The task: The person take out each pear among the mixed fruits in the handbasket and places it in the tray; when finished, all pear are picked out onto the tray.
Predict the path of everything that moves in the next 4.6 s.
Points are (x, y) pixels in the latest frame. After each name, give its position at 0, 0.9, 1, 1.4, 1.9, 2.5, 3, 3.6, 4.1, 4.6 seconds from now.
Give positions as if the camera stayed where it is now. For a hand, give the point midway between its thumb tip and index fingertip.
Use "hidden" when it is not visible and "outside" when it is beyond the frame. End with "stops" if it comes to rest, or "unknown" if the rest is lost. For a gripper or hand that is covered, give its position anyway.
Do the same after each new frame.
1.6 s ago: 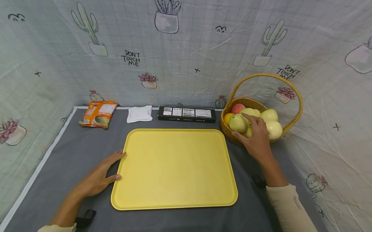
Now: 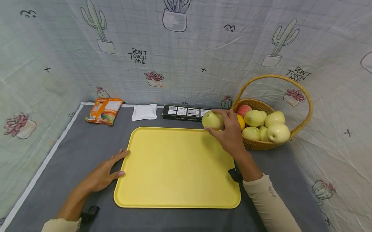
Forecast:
green pear: (212, 121) (167, 128) (163, 129) (151, 131) (142, 133) stops
right hand: (207, 120) (161, 127) (158, 128) (146, 131) (137, 132) (139, 134) (140, 134) (160, 127) (190, 124) (222, 118)

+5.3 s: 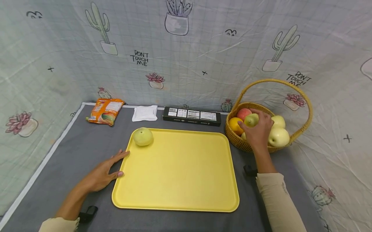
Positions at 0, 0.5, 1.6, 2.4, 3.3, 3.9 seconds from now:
green pear: (252, 121) (252, 121) (237, 117) (209, 121) (177, 128) (169, 136)
right hand: (244, 116) (248, 117) (233, 114) (204, 118) (172, 126) (163, 132)

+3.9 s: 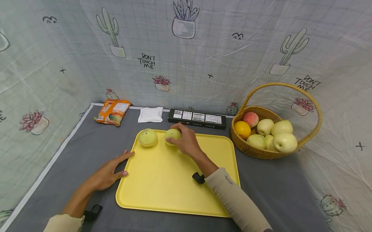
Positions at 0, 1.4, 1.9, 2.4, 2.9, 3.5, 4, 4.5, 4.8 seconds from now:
pale yellow pear: (285, 142) (285, 142) (285, 142) (285, 142) (285, 142) (283, 142) (281, 142) (268, 137) (253, 135)
right hand: (167, 134) (179, 130) (212, 129) (256, 134) (277, 138) (279, 138) (280, 139) (266, 135) (251, 133)

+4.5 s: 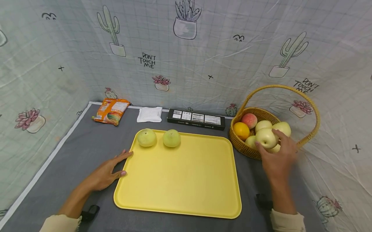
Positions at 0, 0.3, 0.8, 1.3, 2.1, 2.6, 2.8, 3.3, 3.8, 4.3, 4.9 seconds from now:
pale yellow pear: (267, 138) (253, 136) (228, 135) (210, 138) (196, 140) (196, 140) (196, 140) (199, 143) (196, 138) (192, 138) (191, 139)
right hand: (265, 136) (250, 134) (226, 135) (207, 138) (192, 139) (193, 141) (193, 140) (194, 141) (191, 137) (194, 136) (224, 123)

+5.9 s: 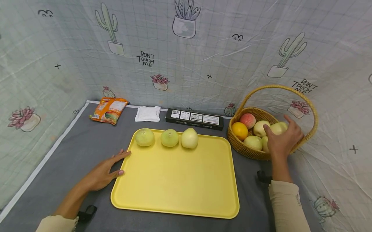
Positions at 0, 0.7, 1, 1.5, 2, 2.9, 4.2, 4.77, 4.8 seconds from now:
yellow-green pear: (279, 131) (278, 131) (278, 130) (270, 128) (251, 127) (220, 138) (213, 145) stops
right hand: (275, 119) (276, 125) (276, 125) (269, 123) (250, 124) (217, 137) (210, 143) (221, 137) (222, 136)

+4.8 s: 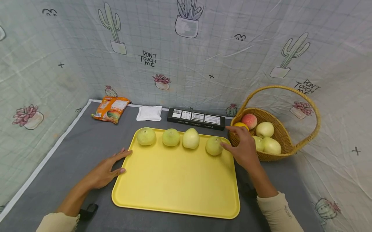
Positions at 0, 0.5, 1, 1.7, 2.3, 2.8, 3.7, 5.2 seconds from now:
yellow-green pear: (257, 144) (257, 144) (257, 144) (254, 142) (256, 143) (260, 139) (247, 145) (221, 169)
right hand: (223, 137) (244, 135) (255, 138) (251, 138) (254, 137) (260, 133) (247, 140) (216, 165)

